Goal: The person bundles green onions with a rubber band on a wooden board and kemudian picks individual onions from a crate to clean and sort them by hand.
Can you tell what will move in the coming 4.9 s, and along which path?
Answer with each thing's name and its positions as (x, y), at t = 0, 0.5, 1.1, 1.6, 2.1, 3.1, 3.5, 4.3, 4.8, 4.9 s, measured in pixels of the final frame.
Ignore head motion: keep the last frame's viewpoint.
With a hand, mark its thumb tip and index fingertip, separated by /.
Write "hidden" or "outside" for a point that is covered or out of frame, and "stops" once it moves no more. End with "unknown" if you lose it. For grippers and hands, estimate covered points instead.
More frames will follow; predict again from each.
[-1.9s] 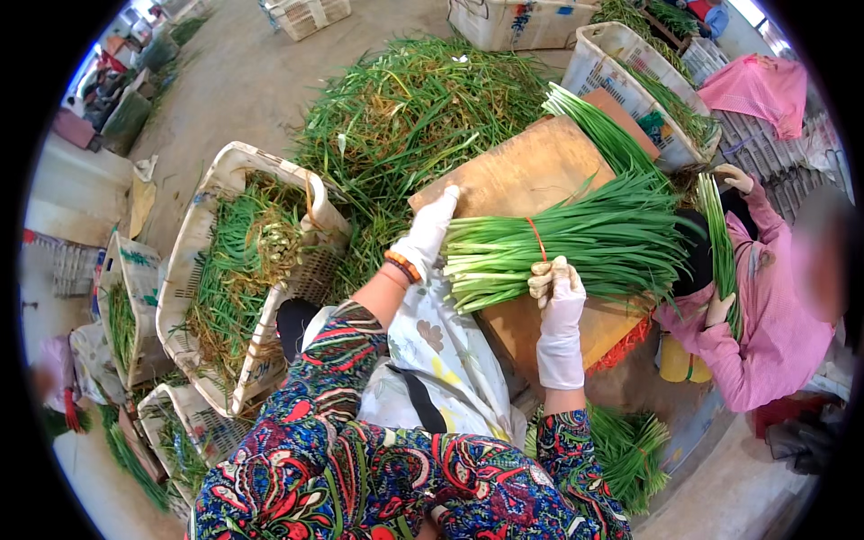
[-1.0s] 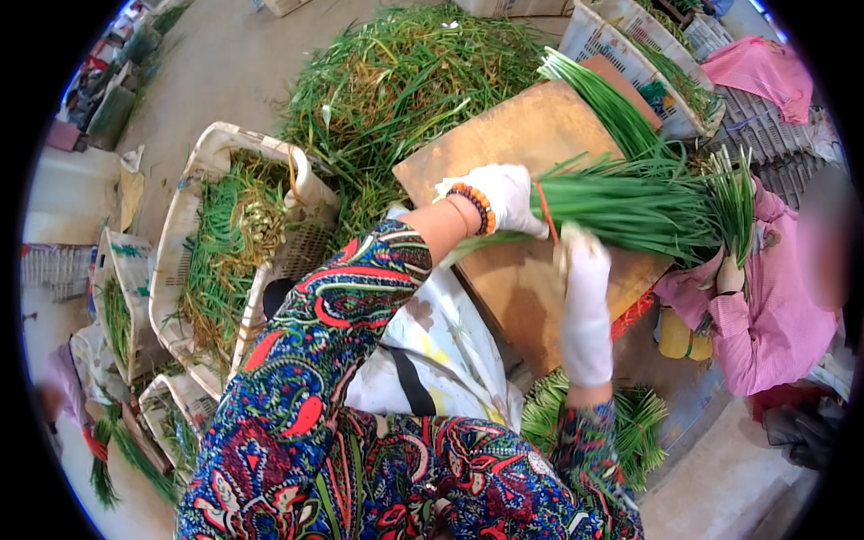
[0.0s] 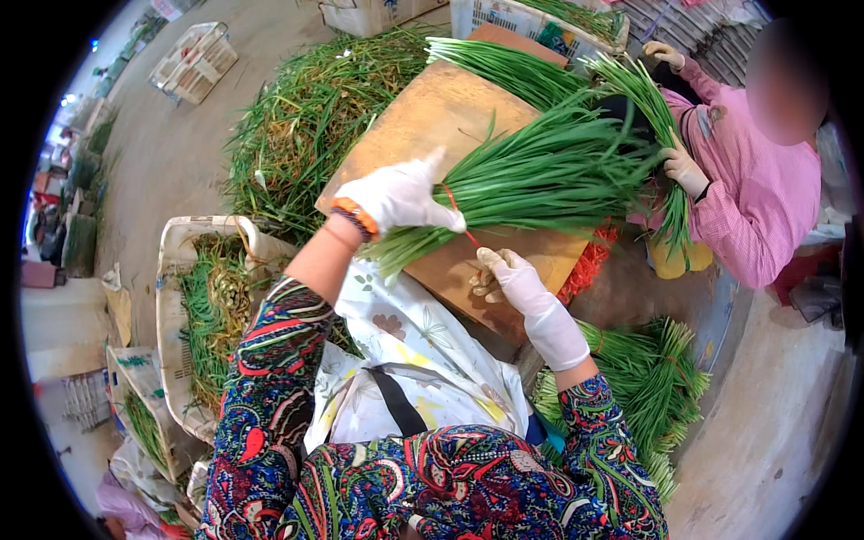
tied bundle of green onions: (506, 186) (546, 185) (539, 193) (561, 291) (562, 352) (178, 428) outside outside (576, 520) (580, 515)
left hand: (457, 226)/(438, 152) (448, 272)/(427, 194) (399, 286)/(410, 195) (410, 305)/(465, 232) (464, 285)/(514, 217) (190, 439)/(176, 421) outside outside (619, 507)/(603, 495) (617, 501)/(603, 490)
right hand: (481, 253)/(483, 268) (466, 203)/(474, 180) (507, 256)/(473, 177) (528, 329)/(531, 260) (552, 384)/(586, 323) (247, 415)/(167, 369) (251, 411)/(248, 410) (250, 427)/(251, 426) (242, 416)/(236, 404) (236, 423)/(228, 411)

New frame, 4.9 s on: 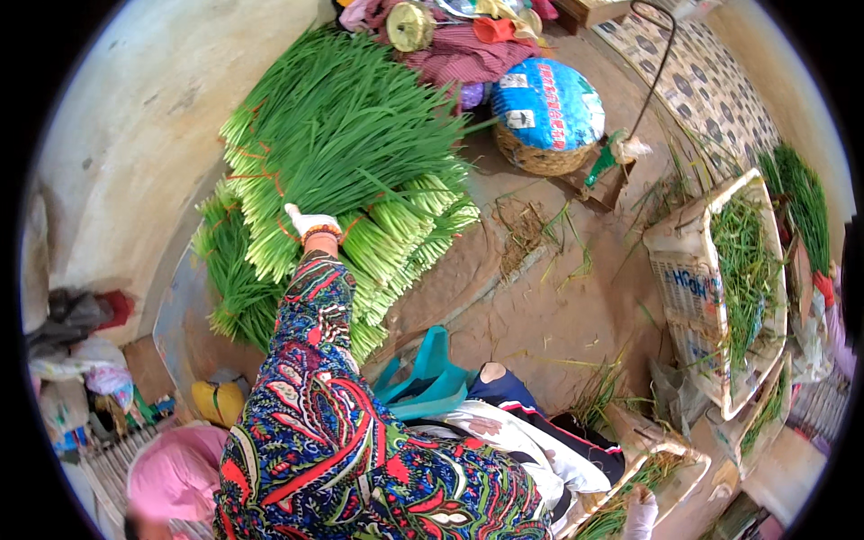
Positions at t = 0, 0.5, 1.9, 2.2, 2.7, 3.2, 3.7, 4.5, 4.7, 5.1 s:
tied bundle of green onions: (337, 169) (318, 152) hidden hidden hidden hidden hidden hidden hidden hidden
square wooden board: (398, 525) (398, 525) (398, 525) (399, 520) (398, 512) (399, 527) (398, 535) outside stops
left hand: (282, 203)/(306, 201) (326, 219)/(300, 202) outside outside outside outside outside outside outside unknown
right hand: (633, 491)/(638, 487) (603, 517)/(604, 515) (303, 477)/(304, 471) (332, 492)/(335, 469) (368, 482)/(382, 461) (364, 494)/(377, 480) (302, 483)/(298, 480) (223, 478)/(225, 479) outside outside

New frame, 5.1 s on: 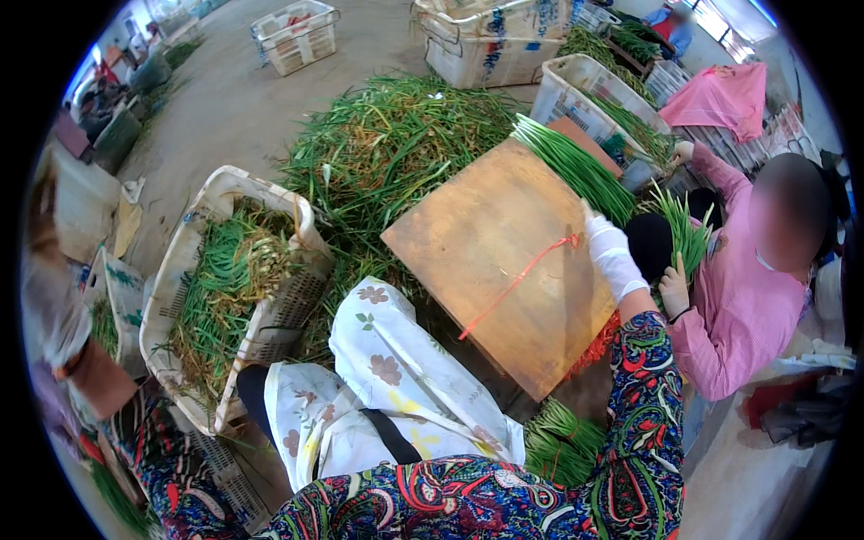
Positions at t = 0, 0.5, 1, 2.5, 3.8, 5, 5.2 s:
small handful of green onions: hidden hidden hidden hidden (231, 358) (174, 385) (177, 370)
right hand: (596, 235)/(587, 209) (739, 254)/(723, 249) (661, 305)/(660, 300) unknown

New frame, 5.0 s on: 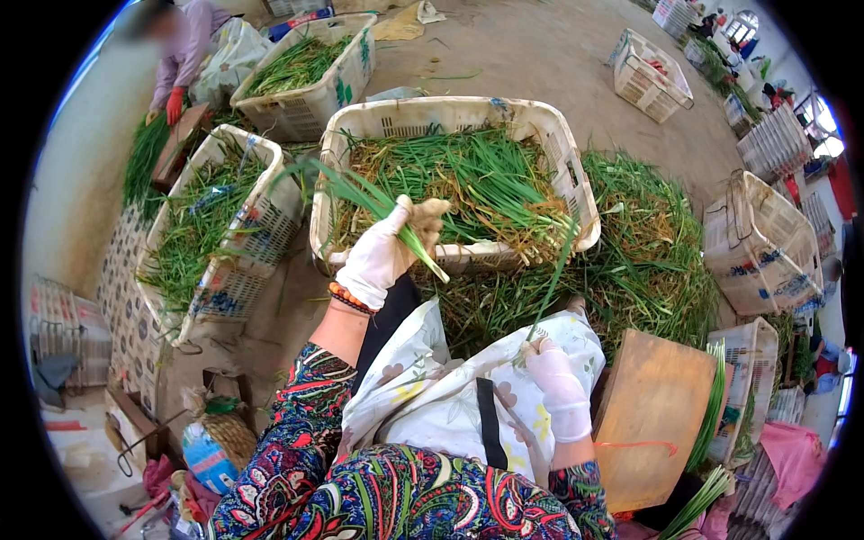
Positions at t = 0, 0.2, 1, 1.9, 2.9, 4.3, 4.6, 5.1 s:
small handful of green onions: (378, 209) (418, 214) (392, 234) (388, 229) (461, 268) (448, 261) (406, 256) (419, 263)
left hand: (400, 200)/(435, 207) (443, 236)/(482, 246) (426, 250)/(448, 257) (407, 248)/(436, 247) (479, 296)/(492, 304) (459, 286)/(471, 306) (426, 269)/(438, 287) (439, 285)/(459, 280)
right hand: (519, 334)/(515, 344) (484, 297)/(445, 336) (511, 340)/(519, 328) (445, 355)/(454, 349) (478, 334)/(486, 339) (464, 333)/(463, 350) (552, 250)/(560, 246) (563, 257)/(574, 260)

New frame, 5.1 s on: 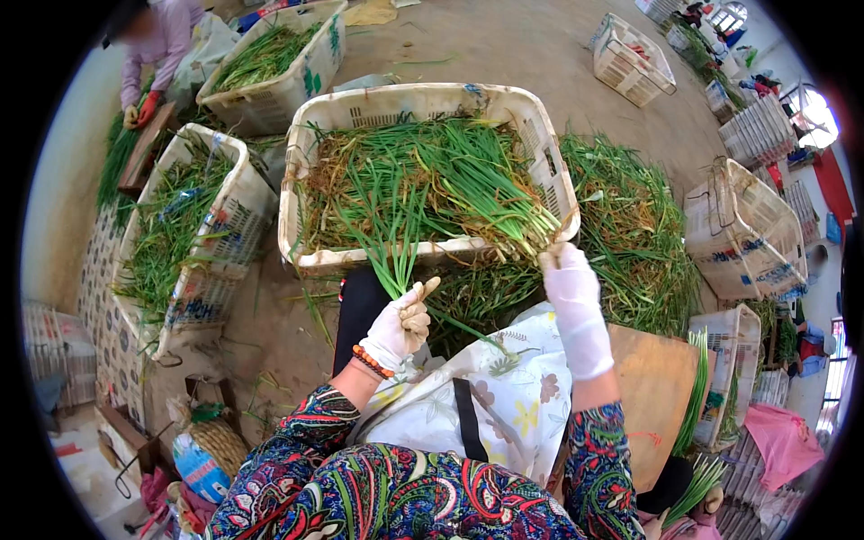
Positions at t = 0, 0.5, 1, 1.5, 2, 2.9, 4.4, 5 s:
small handful of green onions: (393, 263) (373, 268) (416, 277) (433, 269) (404, 251) (417, 269) (378, 238) (383, 240)
left hand: (414, 286)/(435, 280) (392, 293)/(414, 287) (456, 318)/(459, 325) (461, 312)/(466, 320) (429, 272)/(443, 277) (440, 308)/(450, 312) (389, 272)/(425, 267) (402, 277)/(428, 274)
right hand: (544, 255)/(555, 256) (587, 189)/(587, 224) (463, 354)/(462, 357) (464, 326)/(462, 329) (479, 316)/(473, 319) (442, 325)/(443, 334) (426, 350)/(432, 340) (539, 211)/(555, 224)

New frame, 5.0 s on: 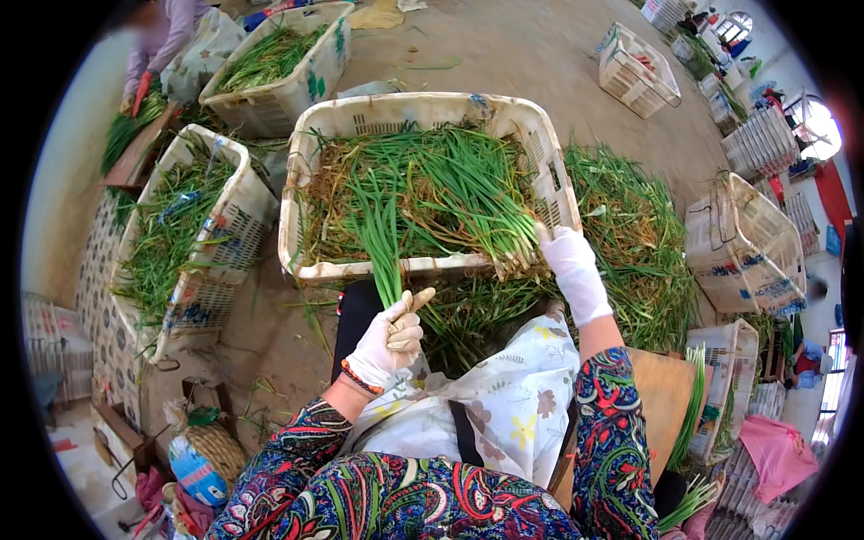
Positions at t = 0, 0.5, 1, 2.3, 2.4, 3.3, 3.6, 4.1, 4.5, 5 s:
small handful of green onions: (383, 256) (395, 281) (381, 280) (340, 260) (305, 236) (425, 289) (427, 270) (421, 250) (398, 298) (400, 293)
left hand: (402, 295)/(429, 292) (429, 319)/(451, 322) (394, 300)/(410, 306) (379, 289)/(395, 298) (346, 268)/(366, 262) (458, 325)/(468, 336) (451, 315)/(457, 324) (440, 283)/(456, 290) (412, 341)/(433, 348) (417, 338)/(435, 349)
right hand: (541, 228)/(557, 241) (488, 323)/(488, 340) (463, 373)/(458, 365) (466, 358)/(474, 360) (523, 248)/(543, 259) (455, 372)/(445, 388) (444, 334)/(438, 335) (505, 272)/(501, 276) (555, 294)/(561, 285) (428, 310)/(430, 318)

